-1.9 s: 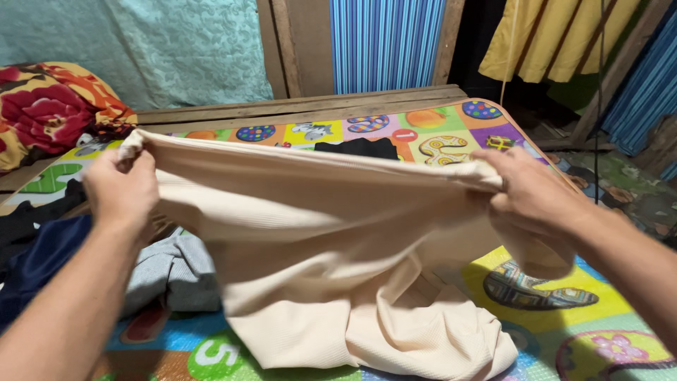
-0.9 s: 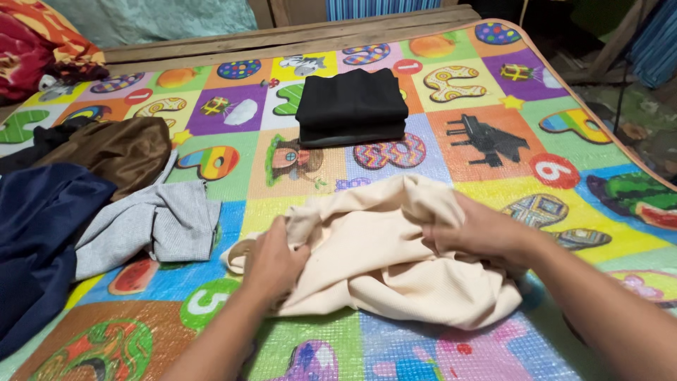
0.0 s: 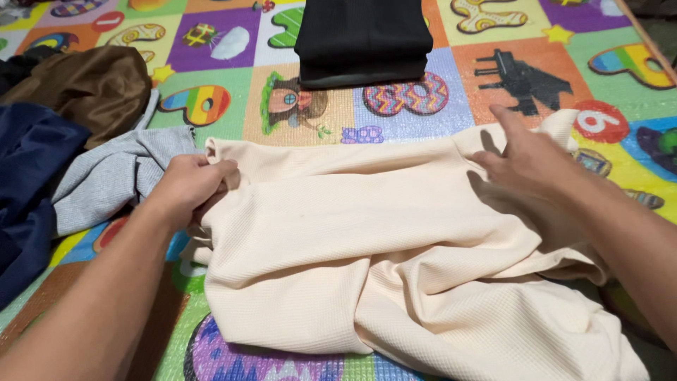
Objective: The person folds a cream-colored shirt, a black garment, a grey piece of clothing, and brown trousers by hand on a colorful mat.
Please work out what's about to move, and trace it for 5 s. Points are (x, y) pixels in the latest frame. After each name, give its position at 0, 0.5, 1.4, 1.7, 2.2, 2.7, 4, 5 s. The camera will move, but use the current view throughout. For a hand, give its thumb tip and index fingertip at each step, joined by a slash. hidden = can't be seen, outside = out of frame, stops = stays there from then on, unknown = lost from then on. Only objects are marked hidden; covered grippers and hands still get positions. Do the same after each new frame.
cream-colored shirt: (386, 249) (373, 212) (377, 188) (375, 182) (381, 177) (385, 166) (386, 170) (386, 173)
left hand: (234, 165)/(230, 181) (221, 116)/(218, 120) (288, 141)/(266, 121) (303, 168)/(285, 144) (307, 139)/(286, 113) (284, 143)/(267, 123) (263, 199)/(267, 215) (247, 209)/(259, 201)
right hand: (482, 161)/(500, 113) (473, 109)/(489, 89) (433, 135)/(445, 105) (425, 155)/(450, 129) (423, 136)/(443, 103) (428, 143)/(435, 123) (437, 231)/(448, 209) (447, 233)/(451, 214)

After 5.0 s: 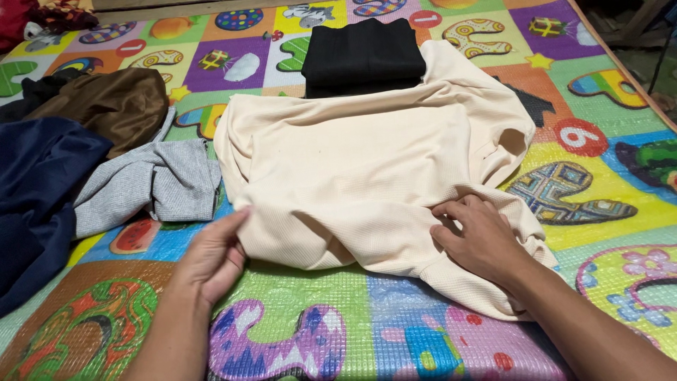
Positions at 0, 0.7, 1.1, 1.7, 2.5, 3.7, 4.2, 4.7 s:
cream-colored shirt: (376, 175) (377, 173) (378, 173) (375, 175) (371, 175) (360, 185) (355, 191) (354, 174)
left hand: (245, 206)/(256, 201) (275, 216)/(283, 197) (255, 178)/(269, 191) (212, 201)/(209, 218) (153, 168)/(154, 175) (164, 229)/(168, 224) (202, 195)/(189, 182) (262, 180)/(240, 157)
right hand: (433, 231)/(436, 214) (433, 228)/(436, 214) (433, 227)/(436, 216) (433, 228)/(434, 216) (422, 244)/(436, 210) (456, 260)/(455, 209) (461, 196)/(468, 195) (426, 173)/(441, 142)

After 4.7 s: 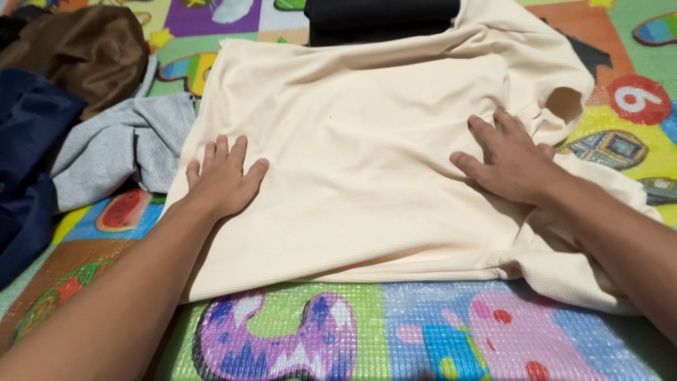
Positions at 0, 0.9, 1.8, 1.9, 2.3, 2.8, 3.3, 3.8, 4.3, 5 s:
cream-colored shirt: (370, 159) (377, 143) (370, 135) (370, 135) (378, 140) (380, 141) (371, 157) (361, 157) stops
left hand: (264, 165)/(239, 137) (275, 143)/(254, 107) (230, 165)/(225, 146) (220, 170)/(211, 155) (201, 229)/(175, 229) (173, 179)/(171, 186) (295, 201)/(289, 172) (412, 229)/(405, 210) (530, 266)/(510, 246) (444, 192)/(457, 212)
right hand: (454, 159)/(474, 120) (442, 146)/(460, 100) (452, 168)/(451, 145) (452, 184)/(459, 168) (466, 227)/(479, 208) (472, 235)/(475, 228) (521, 195)/(524, 198) (541, 251)/(556, 248) (529, 237)/(532, 232) (533, 130)/(523, 134)

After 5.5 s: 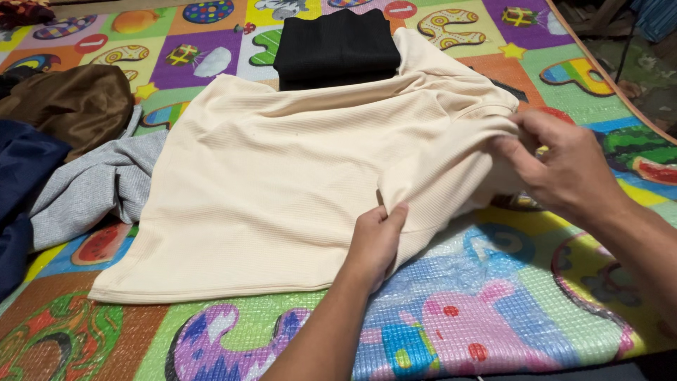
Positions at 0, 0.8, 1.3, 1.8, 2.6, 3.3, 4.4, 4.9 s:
cream-colored shirt: (328, 175) (336, 174) (342, 179) (342, 174) (343, 172) (347, 170) (344, 174) (343, 156)
left hand: (405, 203)/(414, 219) (412, 222)/(418, 230) (413, 224)/(419, 231) (415, 226)/(419, 230) (414, 226)/(419, 231) (420, 219)/(409, 215) (424, 226)/(403, 212) (284, 252)/(288, 213)
right hand: (491, 148)/(495, 138) (504, 180)/(516, 171) (572, 152)/(585, 150) (515, 162)/(513, 152) (515, 156)/(524, 138) (515, 163)/(527, 171) (480, 241)/(472, 191) (476, 187)/(443, 163)

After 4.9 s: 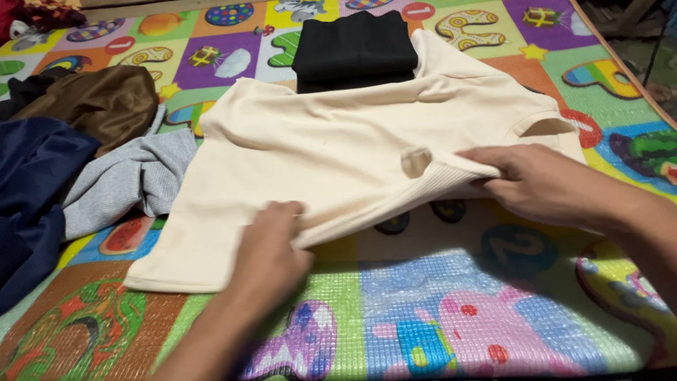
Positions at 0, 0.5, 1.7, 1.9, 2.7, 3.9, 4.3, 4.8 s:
cream-colored shirt: (354, 153) (368, 170) (369, 158) (365, 158) (366, 173) (371, 169) (373, 170) (380, 177)
grey ribbed garment: (129, 178) (129, 178) (129, 178) (129, 178) (129, 178) (126, 160) (133, 178) (133, 178)
left hand: (295, 247)/(300, 209) (208, 280)/(201, 281) (197, 187)/(175, 182) (201, 190)/(178, 187) (204, 159)/(189, 151) (225, 154)/(208, 152) (209, 149)/(189, 135) (294, 116)/(302, 99)
right hand: (488, 185)/(455, 161) (486, 242)/(491, 247) (426, 174)/(429, 156) (429, 175)/(437, 153) (439, 198)/(444, 169) stops

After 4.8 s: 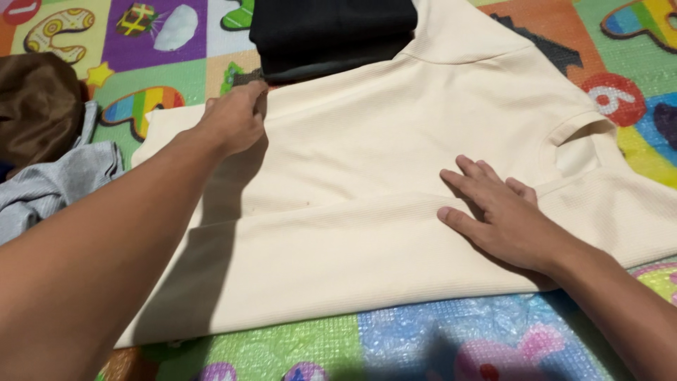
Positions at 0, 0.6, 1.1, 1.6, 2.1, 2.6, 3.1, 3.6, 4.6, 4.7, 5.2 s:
cream-colored shirt: (370, 185) (370, 181) (360, 183) (362, 199) (364, 200) (365, 202) (362, 194) (364, 202) (365, 204) (365, 206) (365, 210)
left hand: (255, 112)/(263, 87) (253, 108)/(237, 74) (285, 229)/(285, 221) (304, 276)/(284, 238) (303, 298)/(279, 248) (298, 300)/(276, 252) (273, 283)/(259, 249) (144, 284)/(117, 274) (113, 285)/(106, 274) (117, 281)/(115, 275) (121, 271)/(110, 260)
right hand: (445, 216)/(443, 174) (444, 213)/(444, 173) (447, 214)/(449, 174) (393, 267)/(396, 224) (491, 229)/(492, 195) (590, 197)/(610, 190) (595, 197)/(605, 153) (481, 231)/(485, 197) (484, 239)/(491, 212) (482, 241)/(492, 218) (482, 246)/(495, 222)

